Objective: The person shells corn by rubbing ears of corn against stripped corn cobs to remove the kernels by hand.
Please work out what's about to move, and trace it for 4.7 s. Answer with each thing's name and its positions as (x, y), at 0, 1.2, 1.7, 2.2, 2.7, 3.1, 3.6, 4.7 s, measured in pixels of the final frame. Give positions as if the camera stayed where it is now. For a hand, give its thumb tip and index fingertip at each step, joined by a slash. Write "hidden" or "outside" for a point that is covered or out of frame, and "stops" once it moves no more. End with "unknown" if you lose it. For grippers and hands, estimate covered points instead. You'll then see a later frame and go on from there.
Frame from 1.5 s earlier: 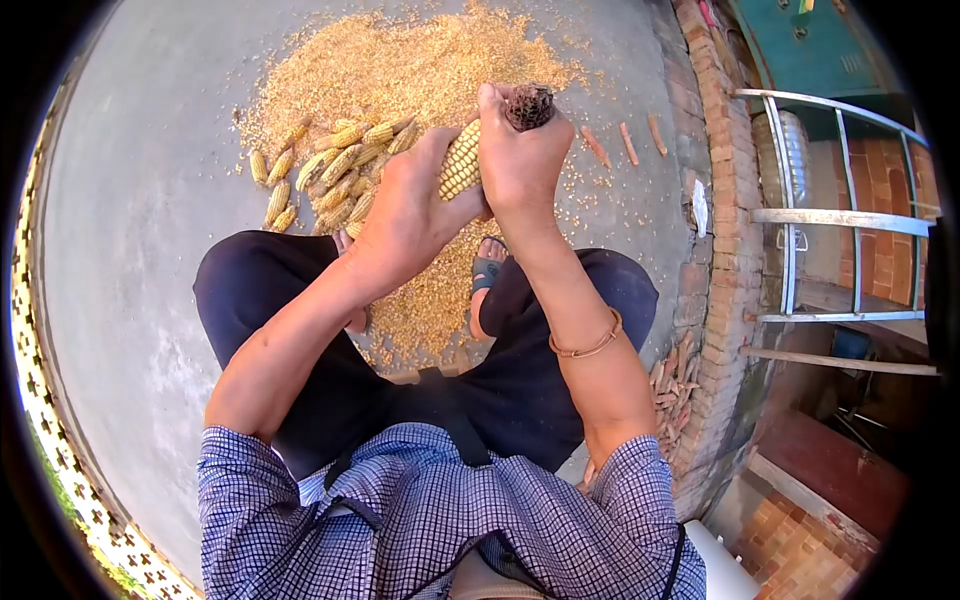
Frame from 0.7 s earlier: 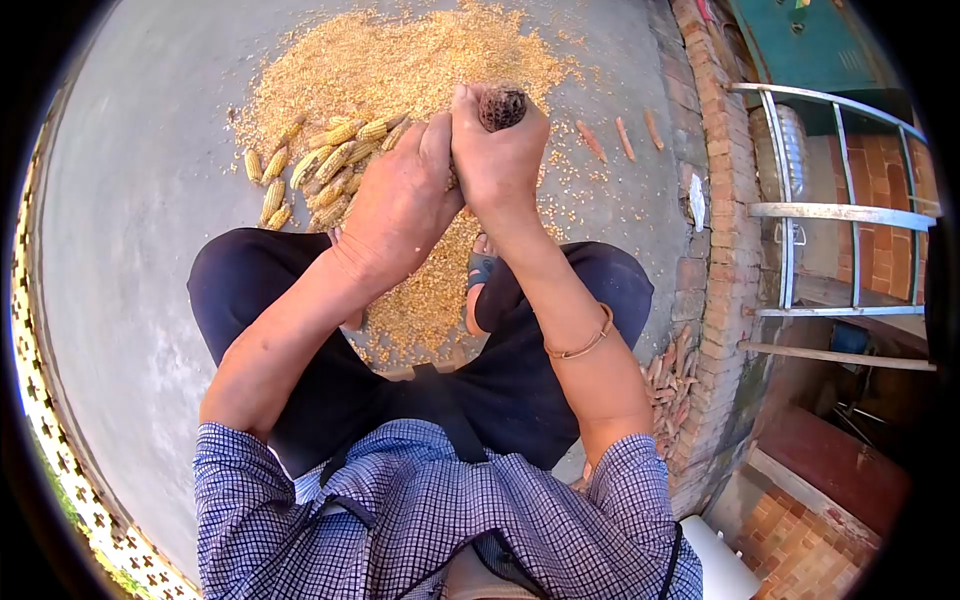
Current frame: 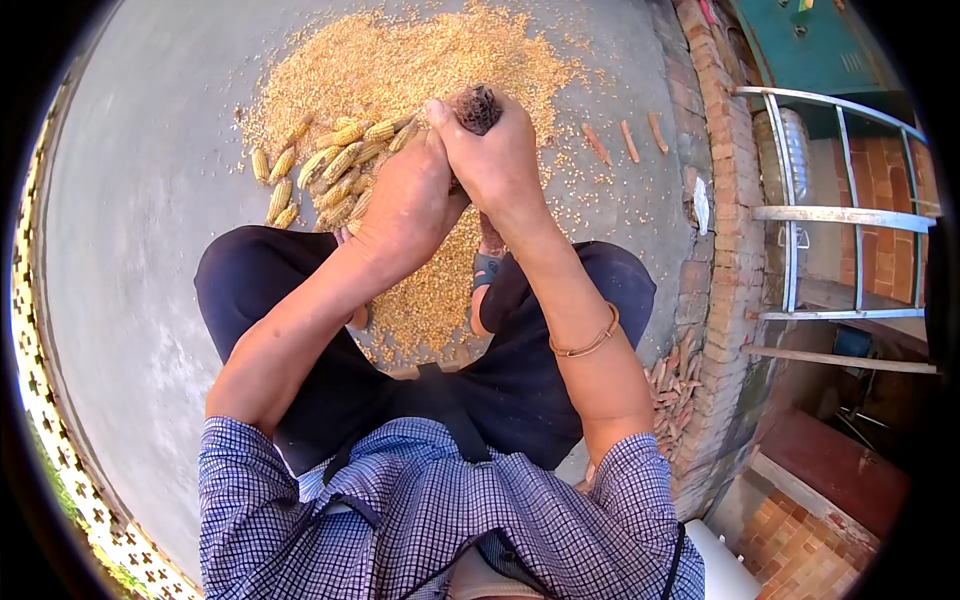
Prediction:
partly shelled yellow ear of corn: hidden (446, 150) (442, 155) (455, 160) (458, 160) (460, 165) (511, 140) hidden
dark reddish stripped corn cob: (477, 114) (533, 149) (522, 144) (525, 143) (527, 143) (523, 112) (562, 140) hidden
left hand: (467, 184)/(460, 134) (436, 110)/(481, 132) (432, 108)/(474, 137) (431, 108)/(474, 118) (440, 120)/(472, 113) (440, 123)/(473, 121) (400, 93)/(473, 114) (684, 217)/(745, 134)
right hand: (427, 110)/(458, 119) (488, 88)/(482, 93) (471, 92)/(472, 99) (476, 85)/(479, 99) (480, 84)/(485, 101) (469, 95)/(483, 109) (558, 65)/(539, 71) (584, 74)/(565, 80)

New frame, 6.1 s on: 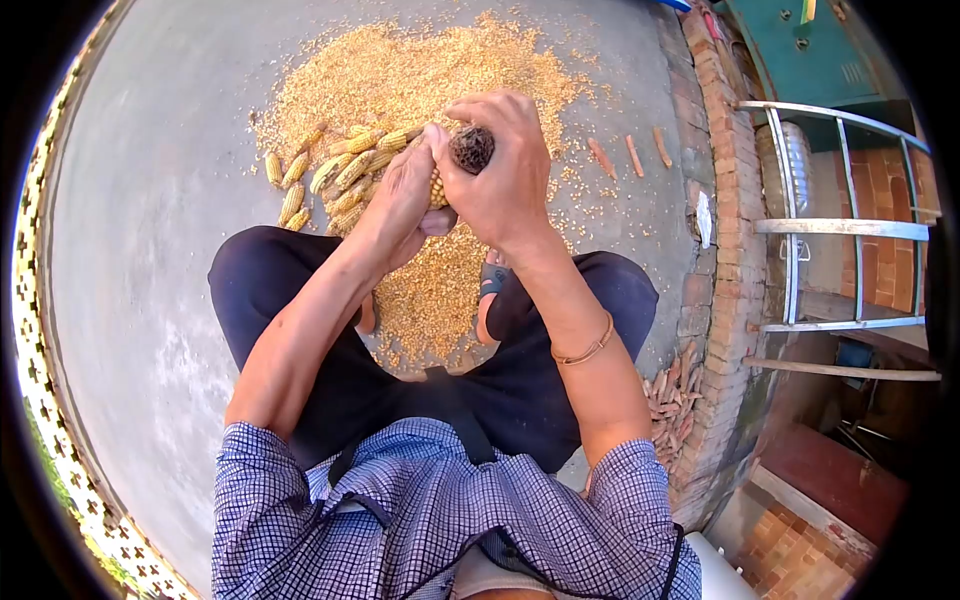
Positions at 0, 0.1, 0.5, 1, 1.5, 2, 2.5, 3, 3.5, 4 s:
partly shelled yellow ear of corn: (438, 183) (457, 198) (452, 150) (471, 147) (466, 155) (487, 102) (468, 124) (492, 92) (465, 121) (475, 141)
dark reddish stripped corn cob: (473, 150) (484, 120) (524, 148) (510, 160) (517, 115) (497, 141) (501, 159) (507, 131) (505, 154) (517, 135)
left hand: (440, 132)/(467, 162) (447, 136)/(475, 161) (433, 120)/(464, 141) (457, 128)/(476, 143) (451, 128)/(482, 151) (464, 125)/(487, 132) (454, 114)/(472, 135) (460, 128)/(477, 139) (449, 119)/(462, 128) (472, 121)/(482, 135)
right hand: (432, 134)/(457, 114) (454, 123)/(479, 117) (472, 109)/(490, 84) (489, 87)/(506, 78) (481, 84)/(502, 79) (460, 101)/(502, 80) (501, 78)/(490, 86) (472, 96)/(488, 118) (519, 78)/(494, 77) (489, 94)/(496, 111)

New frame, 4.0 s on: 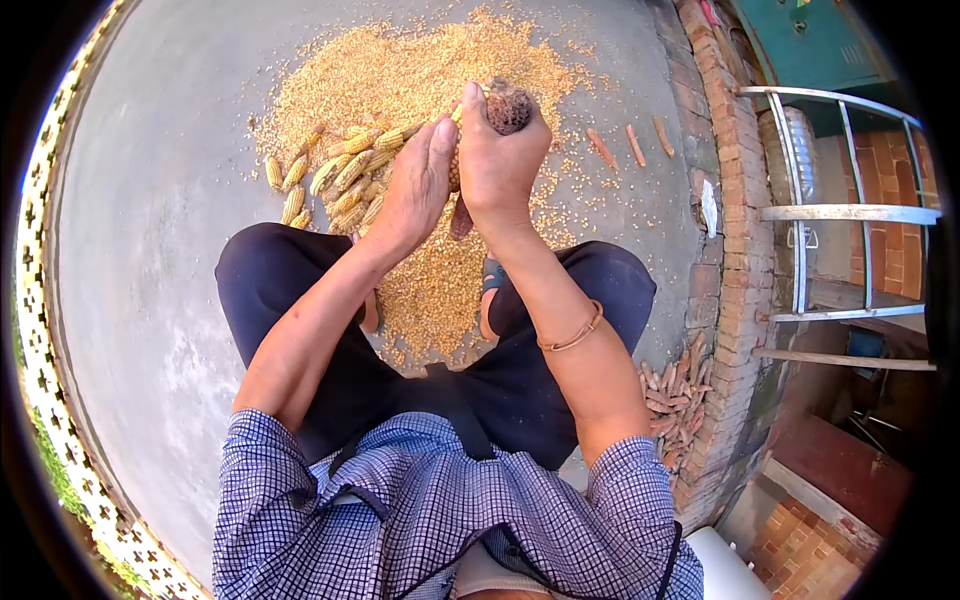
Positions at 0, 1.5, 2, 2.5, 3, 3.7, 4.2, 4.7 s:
partly shelled yellow ear of corn: (458, 135) (456, 81) (436, 108) (462, 82) (447, 124) (454, 112) (454, 122) (464, 126)
dark reddish stripped corn cob: (499, 126) (468, 127) (477, 159) (481, 127) (466, 164) (478, 159) (491, 116) (488, 163)
left hand: (451, 115)/(467, 129) (426, 104)/(467, 120) (415, 93)/(452, 123) (433, 110)/(478, 111) (432, 102)/(466, 110) (446, 110)/(446, 114) (441, 103)/(458, 137) (466, 134)/(454, 145)
right hand: (468, 87)/(477, 104) (424, 91)/(473, 62) (454, 82)/(456, 71) (442, 88)/(459, 106) (445, 80)/(454, 102) (472, 69)/(469, 75) (448, 76)/(465, 77) (484, 73)/(472, 93)

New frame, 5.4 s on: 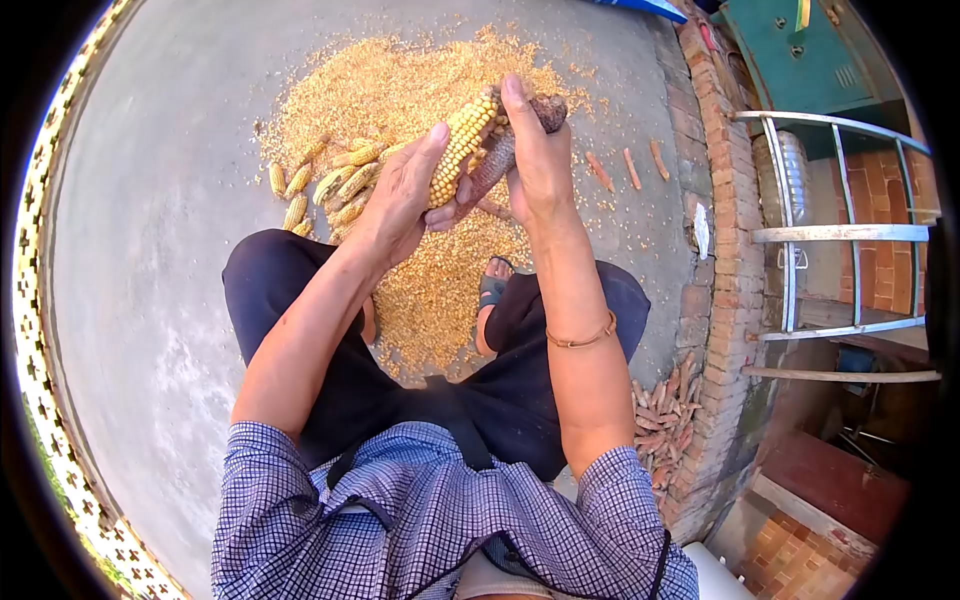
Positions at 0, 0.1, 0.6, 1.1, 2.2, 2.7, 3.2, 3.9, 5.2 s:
partly shelled yellow ear of corn: (462, 144) (470, 147) (484, 172) (469, 152) (450, 139) (498, 99) (459, 157) (460, 184) (449, 221)
dark reddish stripped corn cob: (498, 159) (499, 161) (551, 127) (502, 162) (503, 165) (500, 140) (491, 171) (496, 142) (463, 161)
left hand: (443, 124)/(474, 154) (454, 135)/(466, 148) (471, 140)/(498, 191) (455, 129)/(472, 161) (420, 111)/(462, 146) (449, 126)/(484, 138) (441, 127)/(481, 140) (459, 140)/(479, 173) (473, 237)/(478, 205)
right hand: (510, 81)/(489, 93) (514, 81)/(487, 91) (525, 91)/(513, 108) (514, 86)/(491, 103) (514, 90)/(487, 89) (464, 107)/(481, 120) (479, 90)/(475, 121) (462, 109)/(472, 124) (423, 160)/(462, 163)

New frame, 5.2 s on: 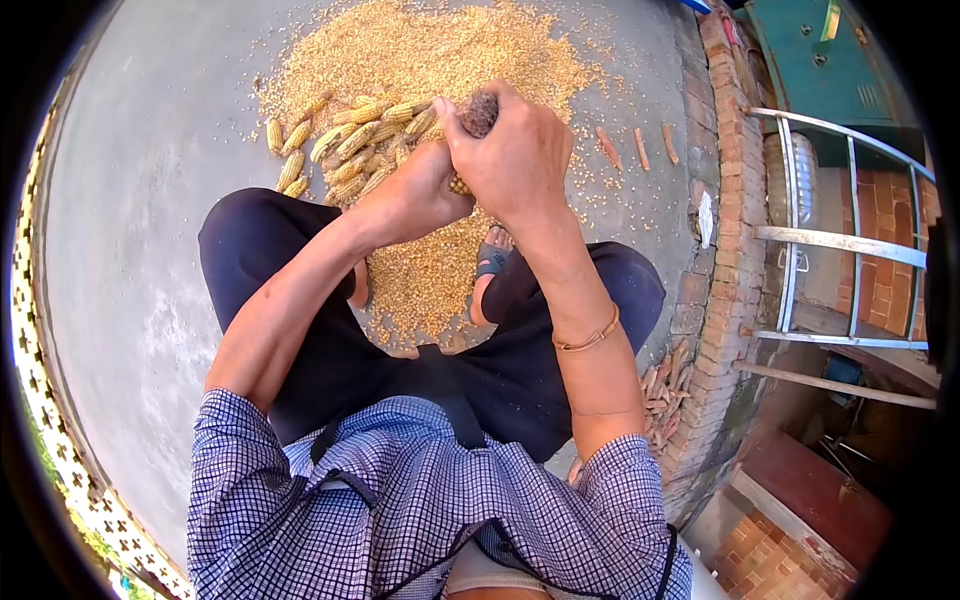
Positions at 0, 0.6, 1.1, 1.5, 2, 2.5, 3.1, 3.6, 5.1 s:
partly shelled yellow ear of corn: (459, 180) (445, 142) (462, 136) (467, 172) (465, 122) (462, 98) (421, 82) (440, 107) (489, 124)
dark reddish stripped corn cob: (480, 115) (470, 146) (545, 123) (493, 108) (538, 153) (529, 160) (527, 140) (529, 151) (552, 140)
left hand: (483, 199)/(490, 165) (463, 186)/(474, 160) (476, 177)/(483, 157) (459, 188)/(456, 168) (469, 163)/(480, 126) (458, 124)/(465, 98) (413, 83)/(426, 64) (455, 101)/(479, 97) (466, 97)/(500, 146)
right hand: (437, 111)/(479, 118) (423, 150)/(459, 124) (484, 91)/(505, 83) (457, 103)/(490, 116) (514, 76)/(517, 82) (531, 73)/(531, 79) (470, 114)/(487, 92) (527, 76)/(525, 73) (570, 67)/(537, 61)

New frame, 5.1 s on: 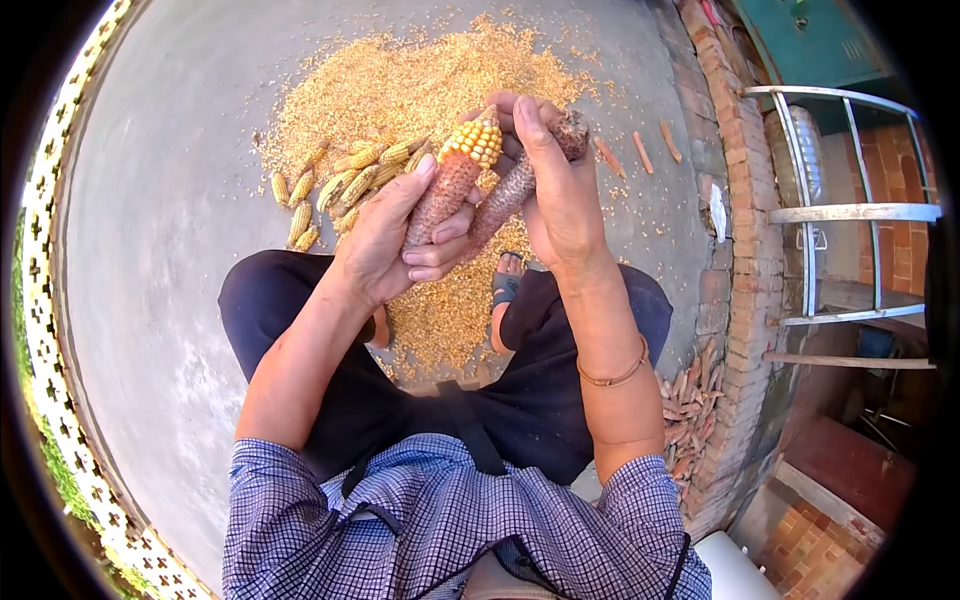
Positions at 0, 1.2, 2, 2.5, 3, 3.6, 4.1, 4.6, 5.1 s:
partly shelled yellow ear of corn: (454, 177) (469, 207) (463, 182) (496, 191) (492, 178) (490, 175) (470, 182) (455, 172) (463, 162)
dark reddish stripped corn cob: (518, 183) (519, 209) (498, 197) (518, 211) (526, 191) (505, 213) (520, 173) (507, 187) (498, 187)
left hand: (427, 155)/(469, 196) (460, 184)/(480, 240) (465, 196)/(447, 202) (492, 217)/(471, 216) (479, 197)/(477, 197) (481, 196)/(466, 186) (441, 164)/(487, 207) (433, 157)/(471, 174) (454, 175)/(455, 175)
right hand: (521, 105)/(492, 102) (498, 114)/(481, 122) (514, 103)/(487, 123) (540, 106)/(515, 126) (533, 106)/(502, 131) (521, 104)/(493, 132) (525, 100)/(494, 121) (502, 112)/(483, 120) (506, 110)/(472, 103)

